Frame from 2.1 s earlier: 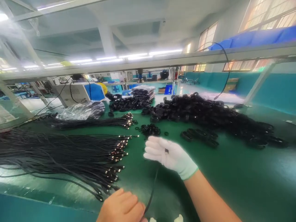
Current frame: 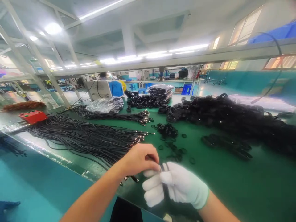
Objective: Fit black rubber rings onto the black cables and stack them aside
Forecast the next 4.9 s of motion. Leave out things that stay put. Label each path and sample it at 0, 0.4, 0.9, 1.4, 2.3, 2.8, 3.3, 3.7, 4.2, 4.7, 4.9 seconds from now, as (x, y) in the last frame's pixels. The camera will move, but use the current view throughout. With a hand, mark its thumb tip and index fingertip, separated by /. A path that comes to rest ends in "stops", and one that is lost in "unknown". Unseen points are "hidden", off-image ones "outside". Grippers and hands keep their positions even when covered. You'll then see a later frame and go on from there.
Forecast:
black cable: (165, 184) (171, 167) (163, 184) (163, 172) (156, 184) (161, 189) (159, 187) (159, 174) (159, 183) stops
left hand: (161, 170)/(158, 166) (147, 160)/(149, 164) (157, 178)/(154, 177) (147, 160)/(150, 166) (156, 173)/(152, 169) (155, 171)/(149, 173) (152, 166)/(153, 169) (152, 170)/(156, 168) (153, 182)/(156, 176) (154, 176)/(161, 173) (155, 176)/(164, 168)
right hand: (164, 178)/(154, 178) (173, 155)/(162, 148) (160, 177)/(153, 176) (162, 159)/(155, 152) (154, 174)/(147, 171) (156, 178)/(146, 184) (154, 180)/(147, 185) (156, 184)/(148, 193) (157, 199)/(155, 217) (158, 196)/(156, 210) (160, 200)/(157, 216)

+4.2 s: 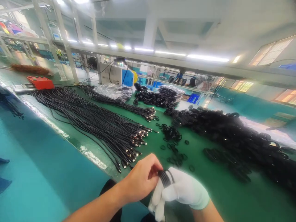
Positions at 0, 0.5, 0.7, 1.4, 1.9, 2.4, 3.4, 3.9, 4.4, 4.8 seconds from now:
black cable: (165, 179) (168, 180) (169, 180) (166, 176) (167, 170) (167, 166) (163, 169) (189, 157) (183, 154) (183, 158)
black rubber ring: hidden hidden hidden hidden hidden hidden hidden (164, 146) (170, 148) (167, 151)
left hand: (156, 177)/(160, 173) (159, 172)/(168, 171) (161, 172)/(172, 167) (158, 165)/(169, 167) (161, 160)/(165, 158) (159, 158)/(161, 159) (157, 158)/(158, 153) (159, 146)/(160, 146) (170, 149)/(166, 153) (167, 151)/(163, 156)
right hand: (165, 194)/(160, 211) (167, 192)/(160, 204) (169, 196)/(161, 210) (179, 170)/(166, 151) (166, 172)/(155, 165) (162, 167)/(155, 164) (159, 167)/(154, 164) (191, 151)/(180, 147) (177, 149)/(175, 146) (185, 162)/(172, 153)

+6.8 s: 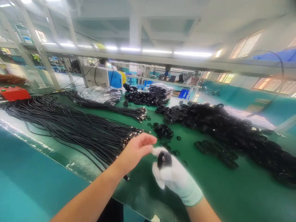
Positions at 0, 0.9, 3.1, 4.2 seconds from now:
black cable: (164, 160) (155, 154) (249, 155) hidden
left hand: (155, 150)/(159, 142) (153, 151)/(153, 154) (154, 182)/(159, 181) (123, 158)/(127, 159)
right hand: (160, 175)/(152, 153) (153, 163)/(150, 151) (242, 150)/(244, 145) (136, 182)/(128, 186)

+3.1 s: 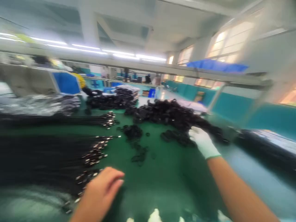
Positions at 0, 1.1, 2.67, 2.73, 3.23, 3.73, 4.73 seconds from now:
black cable: (191, 135) hidden (197, 144) stops
black cable: hidden (101, 186) (142, 168) (141, 167) (133, 172) (143, 164) (139, 162)
left hand: (125, 188)/(130, 186) (80, 180)/(86, 179) unknown
right hand: (189, 132)/(190, 128) (98, 200)/(91, 210) (152, 134)/(143, 135) (153, 133)/(144, 135) (134, 166)/(119, 171) (144, 148)/(135, 149) (141, 147)/(131, 144)

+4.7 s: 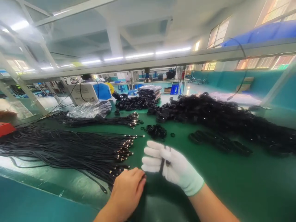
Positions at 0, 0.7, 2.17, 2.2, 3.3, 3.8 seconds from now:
black cable: (162, 165) (159, 171) (158, 163) (157, 164) (150, 192) (148, 186)
left hand: (141, 177)/(144, 182) (137, 162)/(140, 167) (147, 177)/(147, 184) (147, 177)/(147, 184) (145, 173)/(142, 172) (142, 174)/(144, 173)
right hand: (163, 150)/(152, 146) (159, 157)/(149, 152) (155, 151)/(150, 145) (154, 152)/(149, 147) (146, 180)/(142, 185) (145, 184)/(139, 196)

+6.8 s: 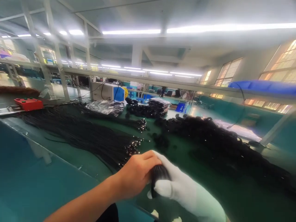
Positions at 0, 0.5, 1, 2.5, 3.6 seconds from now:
black cable: (159, 177) (164, 165) (163, 165) (167, 167) (173, 160)
left hand: (153, 170)/(164, 171) (158, 158)/(161, 155) (159, 161)/(161, 159) (160, 159)/(161, 157) (162, 155)/(160, 161)
right hand: (157, 188)/(151, 159) (162, 164)/(154, 163) (156, 169)/(154, 170) (162, 166)/(158, 165) (170, 160)/(166, 158)

